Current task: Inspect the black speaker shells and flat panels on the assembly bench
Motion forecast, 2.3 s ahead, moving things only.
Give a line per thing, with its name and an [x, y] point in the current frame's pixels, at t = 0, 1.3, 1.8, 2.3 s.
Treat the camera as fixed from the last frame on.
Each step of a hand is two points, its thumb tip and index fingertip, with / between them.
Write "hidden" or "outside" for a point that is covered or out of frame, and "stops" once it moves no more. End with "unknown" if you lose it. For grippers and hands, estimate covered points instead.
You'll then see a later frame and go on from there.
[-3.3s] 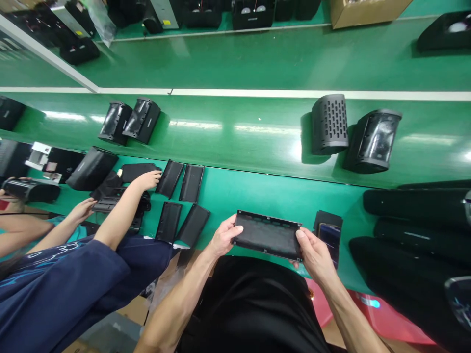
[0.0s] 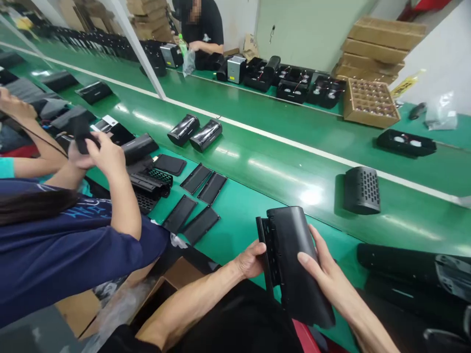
black curved grille panel: [268, 255] [269, 272] [270, 285] [269, 262]
black speaker shell: [300, 265] [284, 260] [278, 276] [276, 253]
left hand: [265, 245]/[284, 242] [256, 237]/[256, 221] [258, 249]/[252, 242] [251, 239]/[251, 243]
right hand: [298, 250]/[309, 226] [293, 289]/[308, 269] [299, 288]/[295, 279] [301, 267]/[302, 254]

